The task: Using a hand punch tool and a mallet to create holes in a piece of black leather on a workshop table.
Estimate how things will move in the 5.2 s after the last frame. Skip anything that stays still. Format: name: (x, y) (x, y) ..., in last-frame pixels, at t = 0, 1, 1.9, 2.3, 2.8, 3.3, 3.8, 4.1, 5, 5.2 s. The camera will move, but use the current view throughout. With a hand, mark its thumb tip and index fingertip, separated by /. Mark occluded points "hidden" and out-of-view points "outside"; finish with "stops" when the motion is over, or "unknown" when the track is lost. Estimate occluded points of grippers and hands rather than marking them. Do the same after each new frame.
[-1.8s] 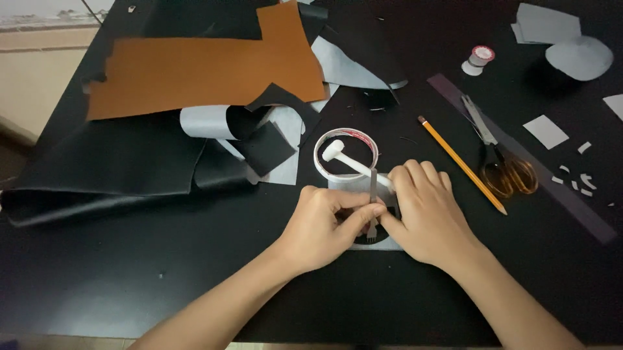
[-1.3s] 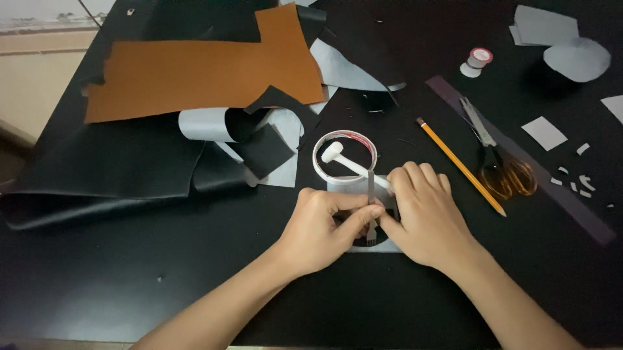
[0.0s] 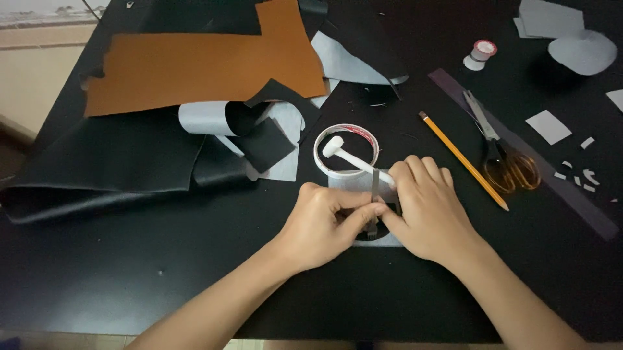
white mallet: (355, 160) (356, 162) (476, 164) (466, 166) (507, 170) (430, 149) (354, 159) (360, 154) stops
metal pronged punch: (375, 202) (391, 219) (375, 216) (380, 219) (387, 218) (376, 224) (353, 195) (370, 199) (379, 208) (378, 208)
grey rectangular backing pad: (364, 200) (364, 200) (364, 200) (364, 200) (364, 200) (364, 200) (365, 209) (364, 213) stops
left hand: (381, 205)/(372, 228) (387, 227)/(389, 223) (382, 235)/(387, 223) (388, 236)/(380, 235) (386, 235)/(376, 236) (384, 243)/(383, 241) (372, 203)/(368, 221) (383, 205)/(390, 191) (388, 215)/(395, 211) (386, 213)/(389, 219)
right hand: (387, 209)/(392, 193) (392, 211)/(394, 191) (515, 250)/(524, 245) (526, 232)/(530, 240) (547, 243)/(551, 259) (448, 206)/(450, 222) (373, 210)/(391, 192) (379, 211)/(392, 190) stops

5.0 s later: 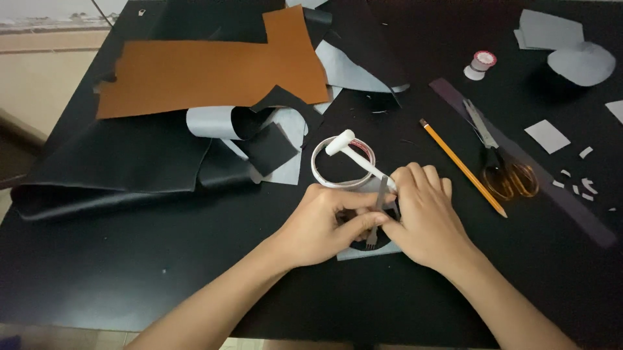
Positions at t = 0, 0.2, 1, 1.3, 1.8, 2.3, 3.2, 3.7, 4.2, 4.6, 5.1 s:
white mallet: (359, 158) (359, 159) (359, 160) (359, 160) (434, 151) (430, 207) (497, 142) (357, 156) (348, 161) stops
metal pronged punch: (378, 212) (377, 213) (375, 217) (376, 218) (382, 222) (380, 226) (381, 227) (370, 229) (358, 200) (370, 217) (376, 221)
left hand: (387, 219)/(394, 216) (385, 218)/(388, 223) (381, 225)/(375, 237) (382, 228)/(377, 239) (386, 243)/(379, 248) (386, 247)/(385, 242) (384, 247)/(383, 246) (376, 242)/(367, 252) (369, 209)/(371, 209) (374, 227)/(375, 226) (380, 231)/(386, 231)
right hand: (384, 220)/(393, 199) (383, 219)/(391, 197) (384, 218)/(392, 198) (381, 216)/(392, 201) (479, 200)/(479, 214) (486, 264)/(489, 264) (506, 203)/(508, 220) (378, 189)/(391, 191) (381, 193)/(387, 194) (379, 209)/(382, 193) (374, 207)/(384, 193)

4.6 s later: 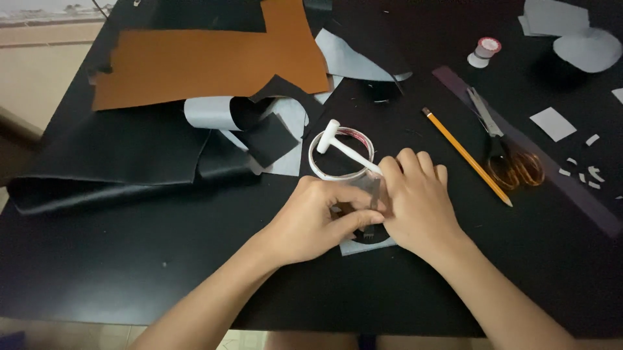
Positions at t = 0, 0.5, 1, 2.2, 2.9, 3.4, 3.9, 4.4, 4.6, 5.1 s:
white mallet: (348, 151) (348, 151) (350, 151) (442, 194) (454, 184) (426, 216) (358, 139) (341, 146) stops
metal pronged punch: (373, 206) (378, 210) (381, 212) (377, 222) (380, 220) (378, 221) (377, 221) (364, 199) (375, 207) (378, 216)
round black leather piece: (368, 228) (368, 229) (370, 232) (382, 229) (382, 229) (382, 229) (372, 228) (367, 233) (370, 234) (371, 238)
left hand: (377, 216)/(377, 215) (383, 220)/(389, 220) (381, 224)/(389, 221) (385, 240)/(383, 235) (384, 239)/(379, 238) (383, 237)/(385, 237) (378, 232)/(382, 236) (374, 207)/(372, 217) (384, 217)/(378, 229) (383, 226)/(383, 235)
right hand: (381, 200)/(384, 184) (376, 197)/(386, 183) (369, 187)/(387, 184) (485, 239)/(485, 235) (525, 227)/(530, 221) (509, 231)/(514, 227) (377, 174)/(385, 174) (367, 199)/(378, 184) (368, 204)/(378, 183) (361, 199)/(377, 182)

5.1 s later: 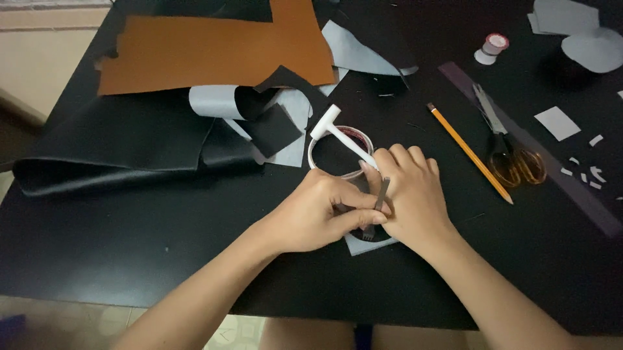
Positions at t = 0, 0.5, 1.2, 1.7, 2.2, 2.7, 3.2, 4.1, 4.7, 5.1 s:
white mallet: (345, 138) (346, 138) (346, 138) (347, 139) (346, 138) (409, 134) (488, 149) (404, 227) (441, 198) (391, 141)
metal pronged punch: (379, 207) (378, 207) (383, 208) (385, 209) (387, 211) (386, 215) (382, 216) (384, 219) (385, 221) (384, 212)
round black leather piece: (371, 229) (370, 229) (372, 230) (373, 232) (373, 231) (389, 220) stops
left hand: (384, 217)/(383, 226) (386, 216)/(383, 225) (390, 219)/(397, 220) (388, 219)/(397, 219) (389, 225)/(394, 223) (387, 234)/(390, 233) (380, 241)/(382, 239) (369, 232)/(383, 241) (386, 242)/(381, 244) (392, 233)/(370, 238)
right hand: (362, 191)/(379, 175) (366, 195)/(379, 174) (370, 201)/(379, 174) (364, 190)/(379, 174) (358, 173)/(377, 174) (447, 175)/(437, 187) (548, 211)/(539, 191) (452, 263)/(462, 272) (462, 250)/(469, 257) (415, 178)/(418, 182)

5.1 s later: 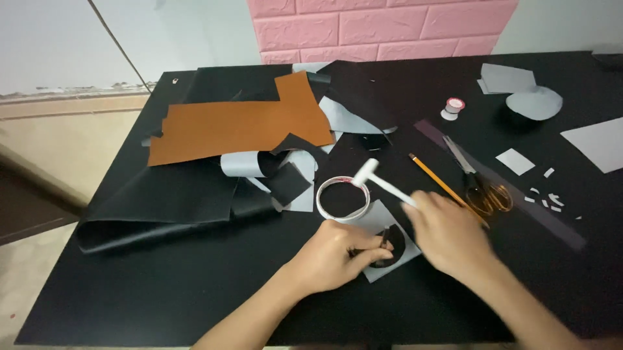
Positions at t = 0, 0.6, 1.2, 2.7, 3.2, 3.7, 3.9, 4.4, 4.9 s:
white mallet: (384, 185) (366, 184) (366, 184) (365, 184) (366, 184) (366, 184) (366, 184) (397, 205) (452, 232)
metal pronged punch: (384, 241) (374, 223) (386, 240) (388, 238) (401, 248) (396, 249) stops
round black leather piece: (387, 246) (384, 256) (388, 260) (389, 261) (392, 265) (391, 264) (391, 264) (403, 254) (403, 254)
left hand: (392, 256)/(375, 264) (384, 226)/(389, 234) (393, 241)/(385, 260) (392, 241)/(386, 261) (401, 254)/(399, 260) (399, 259)/(402, 259) (397, 260)/(401, 261) (398, 268)/(394, 270) (402, 270)/(397, 269)
right hand: (407, 214)/(411, 217) (386, 226)/(396, 216) (396, 238)/(394, 212) (395, 242)/(392, 212) (386, 216)/(395, 217) (383, 207)/(395, 215) (385, 208)/(394, 215) (414, 241)/(413, 254) (490, 276)/(517, 288)

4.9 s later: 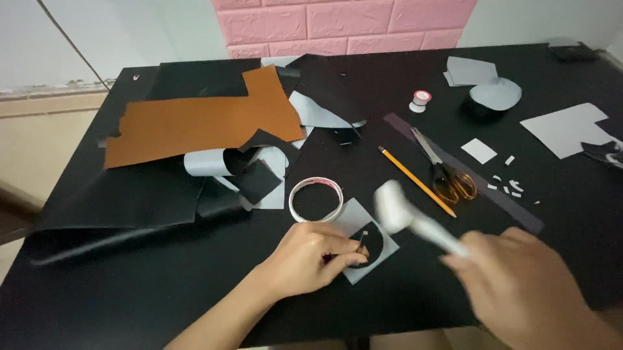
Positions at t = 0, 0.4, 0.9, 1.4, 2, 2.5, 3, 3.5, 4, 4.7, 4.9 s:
white mallet: (417, 222) (385, 219) (388, 198) (395, 237) (398, 230) (367, 178) (338, 184) stops
metal pronged punch: (361, 243) (360, 242) (361, 242) (358, 252) (360, 250) (361, 240) (364, 233) stops
left hand: (366, 262)/(363, 261) (365, 260)/(365, 259) (366, 261)/(362, 263) (365, 261)/(362, 262) (364, 263)/(364, 262) (371, 249)/(372, 243) (366, 234)/(366, 245) stops
right hand: (452, 263)/(476, 272) (424, 259)/(439, 260) (408, 243)/(431, 246) (447, 271)/(452, 280) (454, 265)/(468, 274) (374, 209)/(387, 223) (369, 228)/(377, 222) (363, 234)/(375, 217) (369, 231)/(374, 220) stops

